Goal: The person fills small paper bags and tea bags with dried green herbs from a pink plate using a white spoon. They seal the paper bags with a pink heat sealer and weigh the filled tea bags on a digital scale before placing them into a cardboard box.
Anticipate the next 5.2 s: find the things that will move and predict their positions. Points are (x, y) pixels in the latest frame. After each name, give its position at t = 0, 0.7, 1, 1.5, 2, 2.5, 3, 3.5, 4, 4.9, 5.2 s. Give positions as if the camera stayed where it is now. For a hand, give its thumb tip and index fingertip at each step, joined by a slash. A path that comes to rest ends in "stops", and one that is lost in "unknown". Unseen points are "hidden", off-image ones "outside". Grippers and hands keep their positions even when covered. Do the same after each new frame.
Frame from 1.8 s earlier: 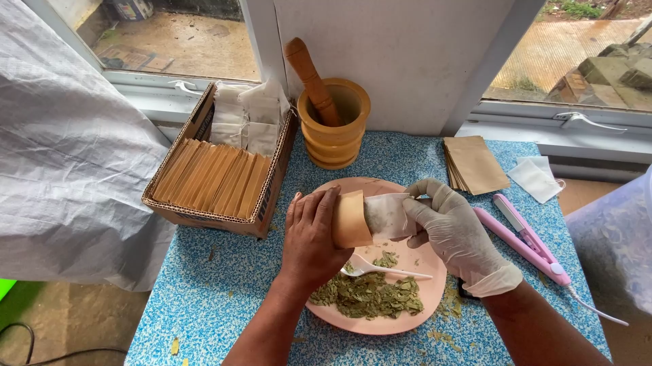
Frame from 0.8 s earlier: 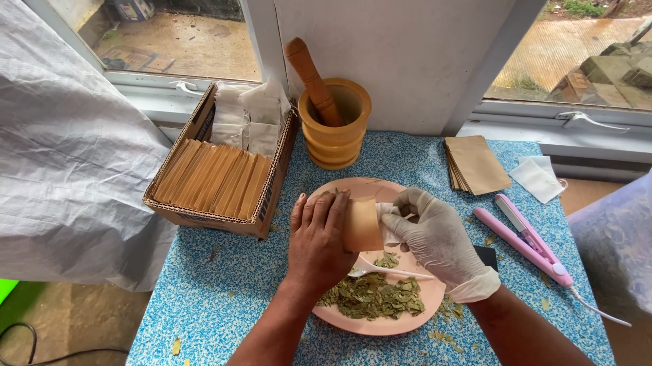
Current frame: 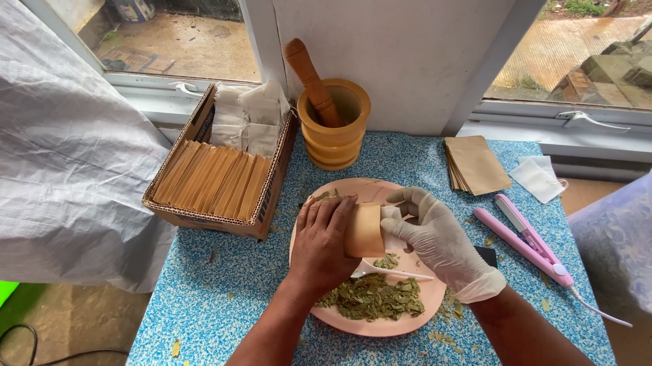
small brown paper bag: (364, 230) (364, 241) (369, 244) (382, 252) (387, 254) (389, 255) (385, 254) (395, 222) (379, 240) (377, 234) (392, 234)
left hand: (353, 253)/(355, 197) (355, 270)/(370, 207) (361, 273)/(380, 210) (378, 283)/(403, 217) (385, 284)/(409, 223) (388, 286)/(411, 224) (389, 287)/(409, 222) (407, 254)/(372, 176) (377, 222)/(377, 217) (372, 214)/(372, 214) (386, 212)/(385, 214)
right hand: (377, 221)/(387, 203) (405, 239)/(386, 238) (415, 241)/(403, 239) (420, 247)/(402, 244) (437, 249)/(407, 245) (427, 252)/(417, 250) (429, 257)/(421, 256) (409, 241)/(416, 197) (401, 225)/(408, 191) (456, 213)/(463, 189) (512, 232)/(527, 212)

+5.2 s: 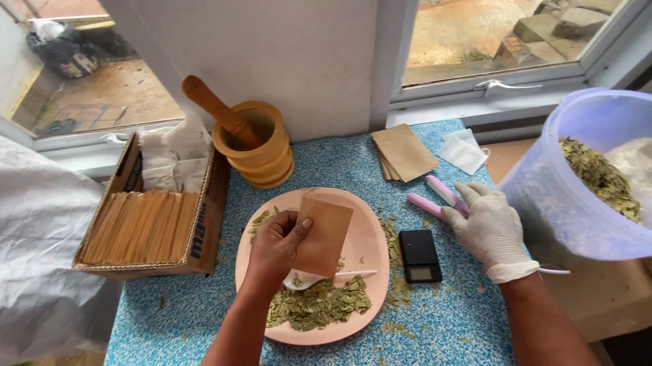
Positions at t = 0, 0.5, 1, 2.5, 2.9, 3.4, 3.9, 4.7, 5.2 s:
small brown paper bag: (322, 237) (334, 236) (319, 247) (315, 257) (315, 257) (316, 257) (316, 257) (317, 246) (318, 241)
pink heat sealer: (451, 206) (453, 207) (376, 213) (336, 230) (336, 230) (336, 230) (335, 229) (338, 226) (342, 224)
left hand: (310, 218)/(314, 219) (325, 220)/(328, 222) (304, 234)/(307, 237) (306, 242)/(308, 237) stops
right hand: (441, 207)/(454, 185) (436, 215)/(456, 197) (369, 221)/(353, 182) (336, 249)/(340, 217) (336, 249)/(342, 217) (336, 249)/(341, 217) (335, 246)/(340, 217) (344, 243)/(349, 217) (351, 240)/(353, 212)

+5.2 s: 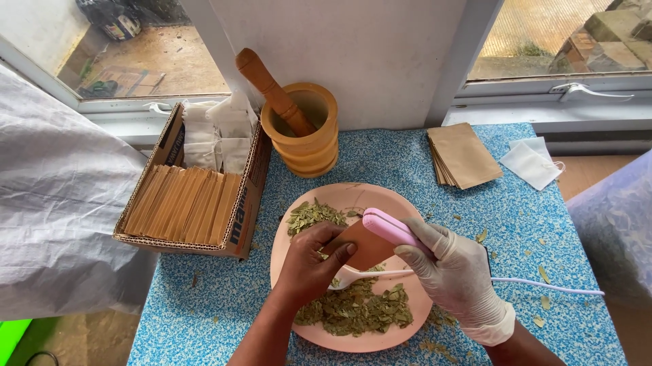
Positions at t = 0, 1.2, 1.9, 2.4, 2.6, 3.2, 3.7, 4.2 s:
small brown paper bag: (366, 245) (364, 245) (365, 244) (365, 245) (365, 245) (349, 242) stops
pink heat sealer: (401, 235) (400, 235) (400, 234) (399, 235) (399, 234) (375, 223) (377, 228) (378, 228)
left hand: (355, 244)/(353, 240) (354, 243)/(352, 242) (354, 242)/(352, 239) (354, 243)/(352, 239) (353, 242)/(350, 239) (339, 234)/(339, 229) stops
right hand: (401, 250)/(407, 219) (399, 251)/(406, 219) (399, 250)/(405, 219) (398, 250)/(404, 220) (397, 249)/(402, 219) (374, 238)/(381, 208) (376, 244)/(384, 214) (378, 244)/(386, 214)

